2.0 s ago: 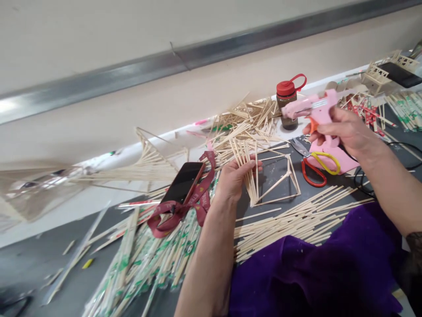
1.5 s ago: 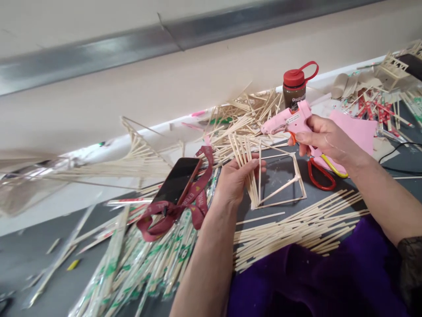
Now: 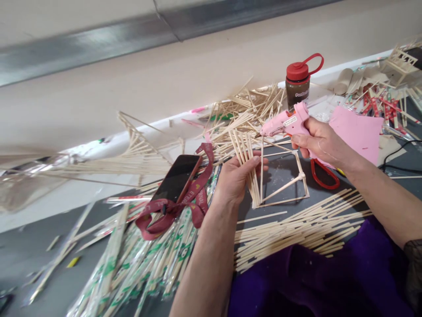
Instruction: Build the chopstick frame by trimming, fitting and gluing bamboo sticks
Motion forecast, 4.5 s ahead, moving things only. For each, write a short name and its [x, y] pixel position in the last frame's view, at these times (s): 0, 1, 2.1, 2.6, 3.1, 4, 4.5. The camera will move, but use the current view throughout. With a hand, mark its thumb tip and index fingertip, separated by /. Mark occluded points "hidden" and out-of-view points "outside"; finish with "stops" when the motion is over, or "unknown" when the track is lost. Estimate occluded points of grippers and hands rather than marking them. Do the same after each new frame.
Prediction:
pink hot glue gun: [292, 123] [293, 123] [368, 69] [386, 140] [382, 141] [377, 143] [377, 143]
right hand: [290, 139]/[292, 137] [290, 138]/[292, 136] [364, 91]/[361, 94] [382, 144]/[382, 147] unknown

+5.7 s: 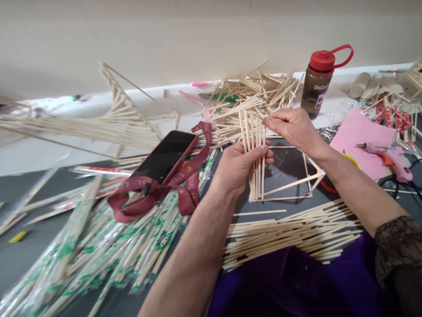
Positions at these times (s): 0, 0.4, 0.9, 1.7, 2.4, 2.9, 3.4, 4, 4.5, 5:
right hand: [264, 120]/[273, 134] [263, 122]/[263, 130] [263, 122]/[264, 129] [379, 116]/[391, 136] [271, 206]/[266, 196] [268, 201]/[265, 198] [266, 199]/[265, 200] [264, 196]/[265, 199] [266, 197]/[265, 202] [266, 198]/[265, 203]

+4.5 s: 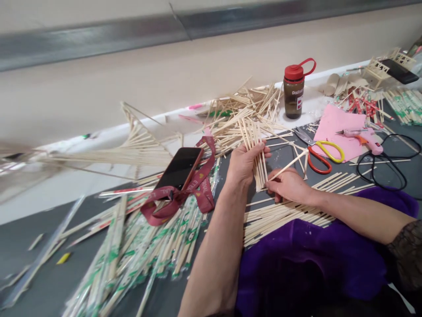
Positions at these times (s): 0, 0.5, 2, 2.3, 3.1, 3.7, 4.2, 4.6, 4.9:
right hand: [267, 185]/[267, 189] [267, 186]/[268, 190] [268, 185]/[268, 187] [268, 185]/[267, 188] [268, 184]/[267, 188] [272, 190]/[265, 187] [267, 185]/[269, 186] [272, 183]/[272, 183] [277, 180]/[276, 181]

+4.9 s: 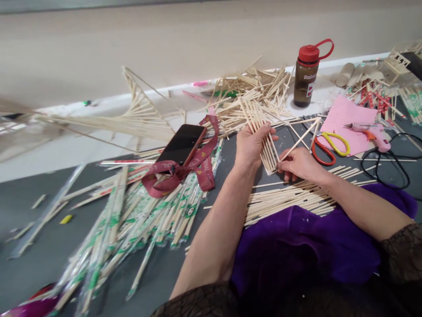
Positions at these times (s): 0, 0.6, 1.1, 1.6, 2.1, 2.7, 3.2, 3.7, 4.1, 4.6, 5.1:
single bamboo stick: [270, 138] [272, 138] [272, 135] [273, 135] [272, 134] [273, 127] [269, 144] [270, 145] [269, 144] [270, 148] [284, 166]
left hand: [273, 123]/[269, 125] [273, 124]/[269, 125] [262, 123]/[262, 126] [265, 132]/[261, 136] [265, 132]/[261, 136] [254, 134]/[248, 132] [284, 160]/[276, 160] [288, 162]/[278, 161] [284, 161]/[276, 161] [284, 166]/[276, 163] [293, 186]/[283, 183]
right hand: [279, 167]/[277, 167] [281, 168]/[282, 172] [284, 166]/[284, 170] [286, 161]/[285, 166] [287, 160]/[285, 163] [283, 168]/[284, 173] [282, 186]/[284, 190] [284, 187]/[283, 190] [281, 184]/[282, 189] [283, 182]/[285, 187] [307, 149]/[304, 155]

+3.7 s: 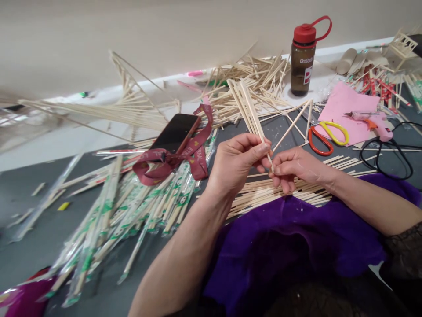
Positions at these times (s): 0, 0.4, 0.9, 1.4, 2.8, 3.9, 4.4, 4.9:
pink hot glue gun: [371, 121] [371, 121] [371, 121] [371, 121] [371, 121] [371, 121] [371, 121] [378, 114]
single bamboo stick: [258, 129] [258, 129] [259, 132] [273, 151] [288, 170] [292, 175] [292, 171] [293, 171]
left hand: [277, 146]/[268, 147] [274, 147]/[266, 147] [272, 150]/[266, 149] [282, 172]/[272, 170] [293, 186]/[281, 187] [300, 185]/[288, 188] [301, 181]/[290, 186] [302, 182]/[293, 184]
right hand: [275, 175]/[274, 178] [274, 173]/[274, 178] [275, 170]/[276, 176] [297, 131]/[294, 138] [309, 128]/[308, 137] [352, 78]/[358, 74] [380, 84]/[383, 95] [377, 118]/[382, 126]

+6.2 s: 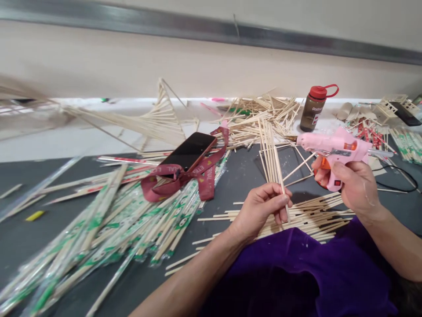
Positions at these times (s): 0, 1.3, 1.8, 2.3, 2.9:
pink hot glue gun: [334, 150] [304, 116] [309, 120] [319, 126] [316, 126]
single bamboo stick: [282, 183] [279, 193] [273, 181] stops
left hand: [294, 197]/[289, 198] [287, 200]/[282, 203] [283, 185]/[277, 191] [285, 189]/[280, 194] [285, 188]/[279, 195]
right hand: [328, 165]/[319, 167] [297, 121]/[301, 130] unknown

